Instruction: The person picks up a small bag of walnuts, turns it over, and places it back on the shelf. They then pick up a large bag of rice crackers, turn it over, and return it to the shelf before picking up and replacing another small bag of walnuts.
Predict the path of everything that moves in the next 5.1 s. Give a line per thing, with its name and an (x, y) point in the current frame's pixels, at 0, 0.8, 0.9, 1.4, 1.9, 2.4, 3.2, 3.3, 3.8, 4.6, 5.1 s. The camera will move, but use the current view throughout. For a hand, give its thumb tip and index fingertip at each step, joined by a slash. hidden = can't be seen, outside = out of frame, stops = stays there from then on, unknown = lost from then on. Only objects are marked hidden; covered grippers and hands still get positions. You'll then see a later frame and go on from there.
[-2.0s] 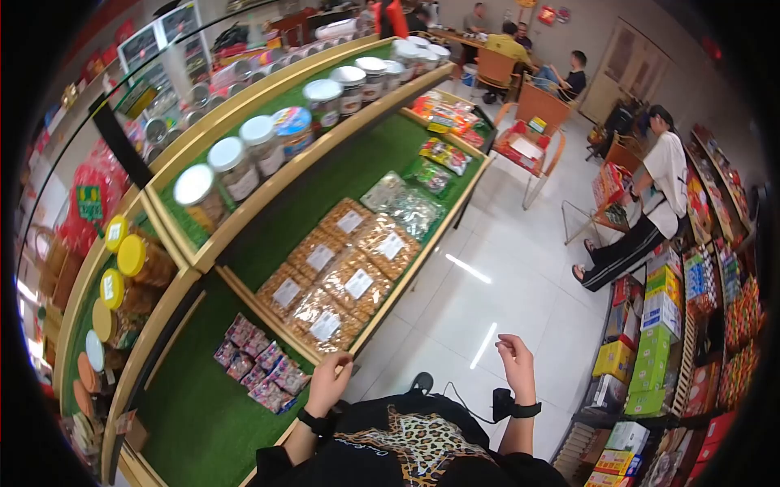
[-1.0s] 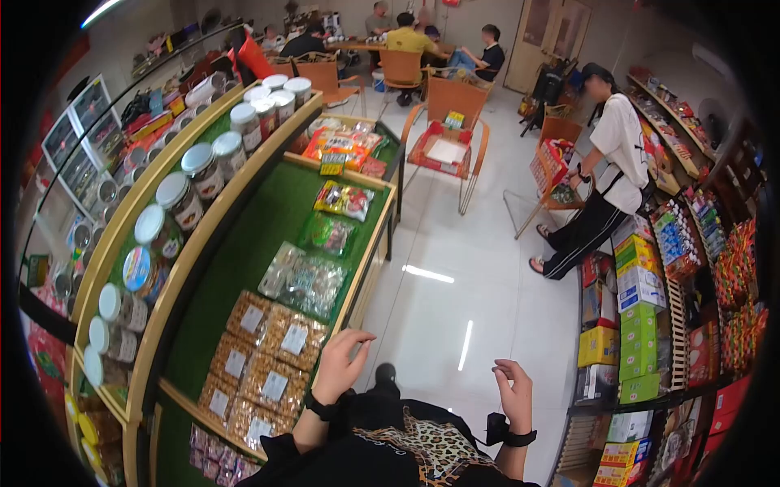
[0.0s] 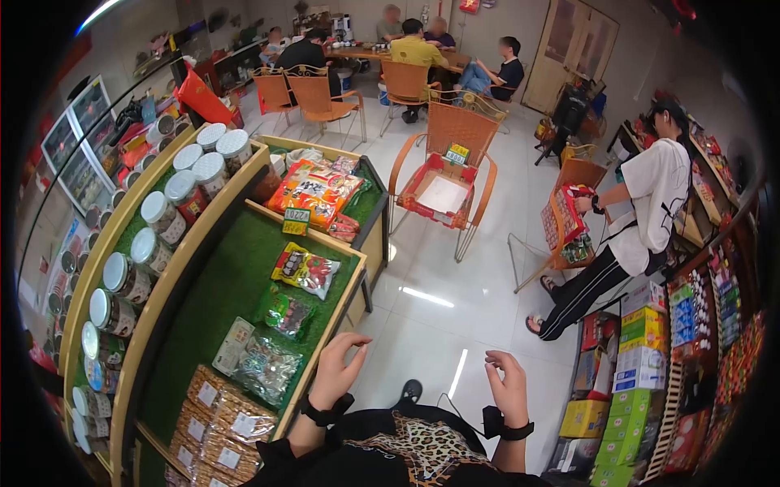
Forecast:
small pink and blue walnut bag: (345, 164) (345, 164) (345, 164) (345, 164) (345, 164) (345, 164) (345, 164) (345, 164) (350, 162) (408, 154) (441, 175)
left hand: (364, 350)/(366, 342) (402, 255)/(401, 244) (401, 230)/(400, 219) (370, 197)/(369, 191) (379, 160)/(375, 157) (404, 139)/(399, 139) (351, 147)/(350, 151) (346, 150)/(347, 156) (346, 162)/(345, 166) (410, 155)/(398, 159) (447, 174)/(433, 186)
right hand: (488, 367)/(489, 356) (498, 280)/(498, 273) (498, 256)/(498, 250) (453, 204)/(452, 198) (440, 151)/(438, 148) (449, 133)/(446, 132) (370, 136)/(366, 136) (362, 147)/(360, 149) (354, 161)/(354, 159) (420, 151)/(413, 154) (450, 172)/(443, 176)

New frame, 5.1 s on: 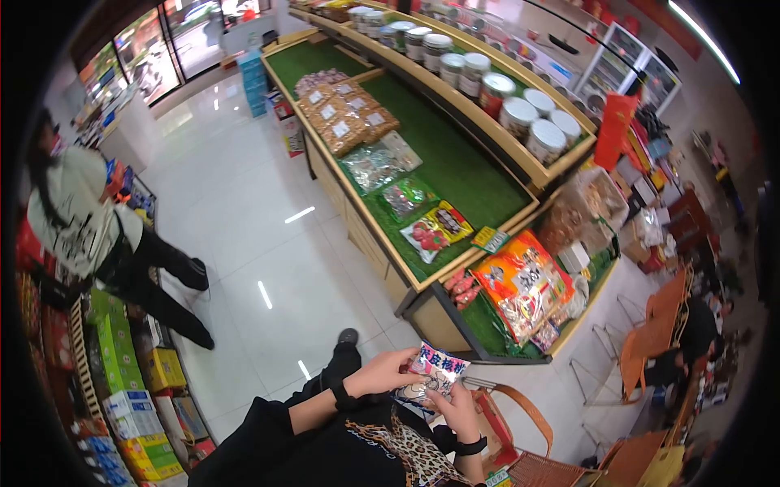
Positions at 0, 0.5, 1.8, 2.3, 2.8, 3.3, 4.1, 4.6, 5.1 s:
small pink and blue walnut bag: (433, 376) (320, 304) (254, 143) (261, 126) (238, 95) (236, 94) (262, 60) (250, 51) (245, 49)
left hand: (424, 379)/(424, 355) (305, 319)/(310, 313) (245, 150)/(247, 155) (253, 134)/(253, 138) (232, 106)/(231, 103) (231, 105)/(231, 104) (259, 71)/(256, 72) (245, 59)/(246, 57) (240, 60)/(242, 58)
right hand: (429, 393)/(433, 386) (322, 325)/(330, 316) (268, 145)/(271, 147) (270, 128)/(273, 130) (247, 101)/(253, 94) (245, 99)/(250, 90) (266, 64)/(273, 57) (256, 55)/(262, 50) (245, 54)/(255, 49)

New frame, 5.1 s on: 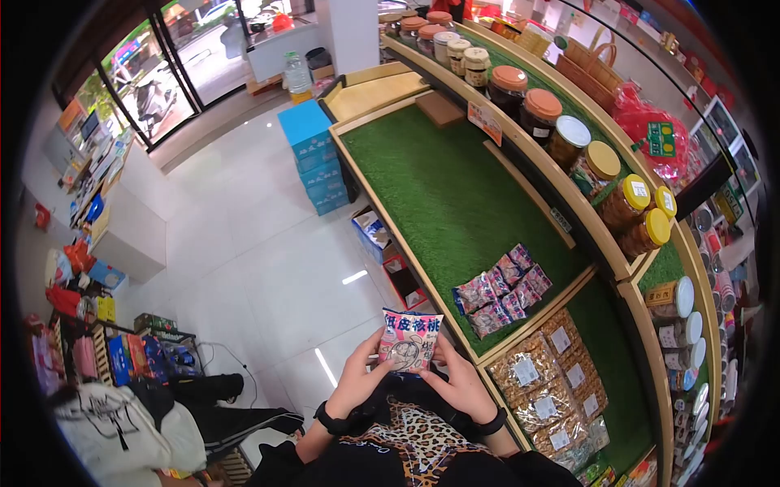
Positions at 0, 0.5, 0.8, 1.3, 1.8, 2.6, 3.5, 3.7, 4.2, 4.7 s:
small pink and blue walnut bag: (408, 341) (485, 308) (508, 318) (509, 268) (483, 245) hidden (504, 239) stops
left hand: (392, 362)/(381, 329) (469, 319)/(470, 285) (496, 327)/(500, 294) (497, 266)/(501, 248) (476, 240)/(481, 231) (460, 256)/(464, 258) (492, 252)/(504, 251) (497, 274)/(507, 266) outside/(612, 480) unknown
right hand: (422, 372)/(438, 331) (496, 344)/(519, 307) (516, 349)/(537, 320) (515, 284)/(535, 274) (490, 247)/(497, 249) (500, 241)/(498, 247) (510, 336)/(509, 339) (510, 388)/(512, 390) outside outside

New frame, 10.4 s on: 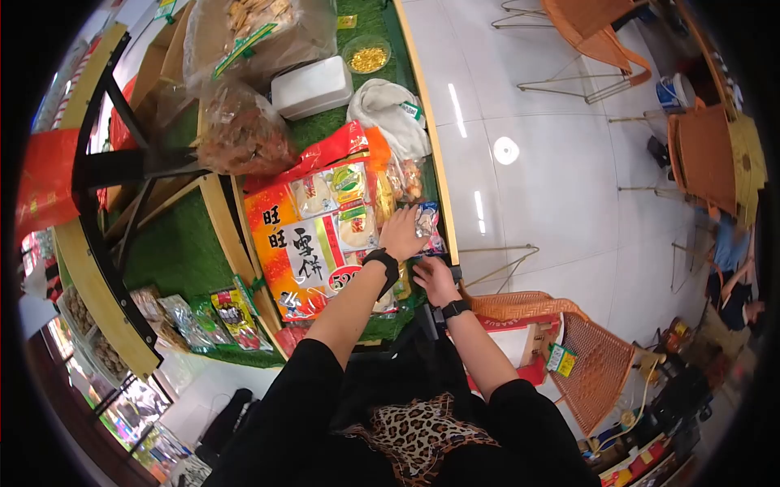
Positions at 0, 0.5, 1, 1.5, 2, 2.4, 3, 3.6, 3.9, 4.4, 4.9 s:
small pink and blue walnut bag: (428, 229) (416, 229) (322, 400) (269, 479) (239, 468) (202, 452) (185, 444) (186, 448) (171, 436) (147, 413) (139, 406)
left hand: (427, 236)/(414, 202) (418, 267)/(416, 244) (327, 412)/(292, 387) (277, 483)/(269, 473) (245, 475)/(243, 467) (207, 460)/(207, 453) (188, 451)/(188, 447) (184, 451)/(184, 447) (171, 438)/(170, 435) (150, 418)/(151, 413) (140, 413)/(140, 408)
right hand: (426, 255)/(423, 256) (422, 244)/(415, 246) (328, 417)/(336, 409) (256, 486)/(258, 480) (239, 477)/(240, 468) (203, 462)/(204, 452) (187, 449)/(188, 444) (186, 451)/(184, 445) (169, 439)/(168, 435) (143, 415)/(143, 413) (142, 414)/(141, 407)

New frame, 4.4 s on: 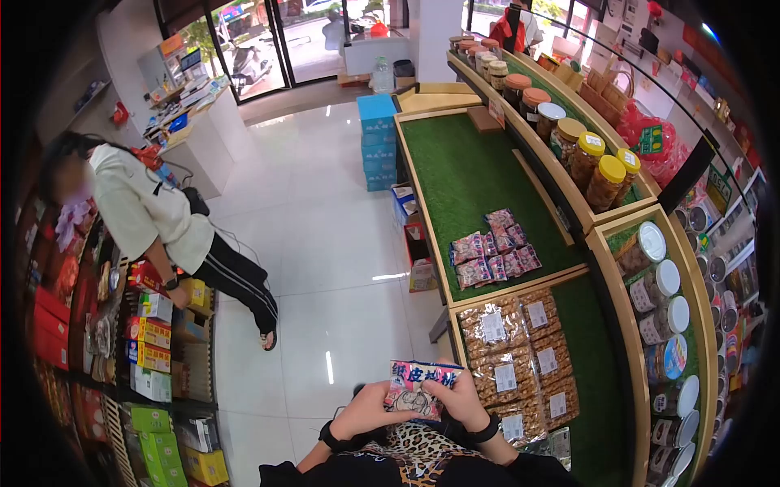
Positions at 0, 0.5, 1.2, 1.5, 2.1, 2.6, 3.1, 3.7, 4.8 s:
small pink and blue walnut bag: (420, 390) (380, 264) (379, 191) (412, 178) (432, 139) (437, 139) (473, 184) (492, 215) (479, 174)
left hand: (414, 414)/(411, 393) (373, 289)/(377, 277) (371, 214)/(377, 211) (402, 198)/(406, 198) (425, 145)/(425, 156) (428, 145)/(433, 151) (463, 188)/(465, 195) (481, 223)/(483, 225) (430, 178)/(439, 185)
right hand: (422, 383)/(426, 381) (369, 297)/(380, 284) (364, 211)/(377, 211) (396, 195)/(406, 196) (411, 148)/(421, 154) (423, 153)/(432, 164) (464, 202)/(474, 210) (482, 218)/(487, 223) (435, 230)/(440, 233)

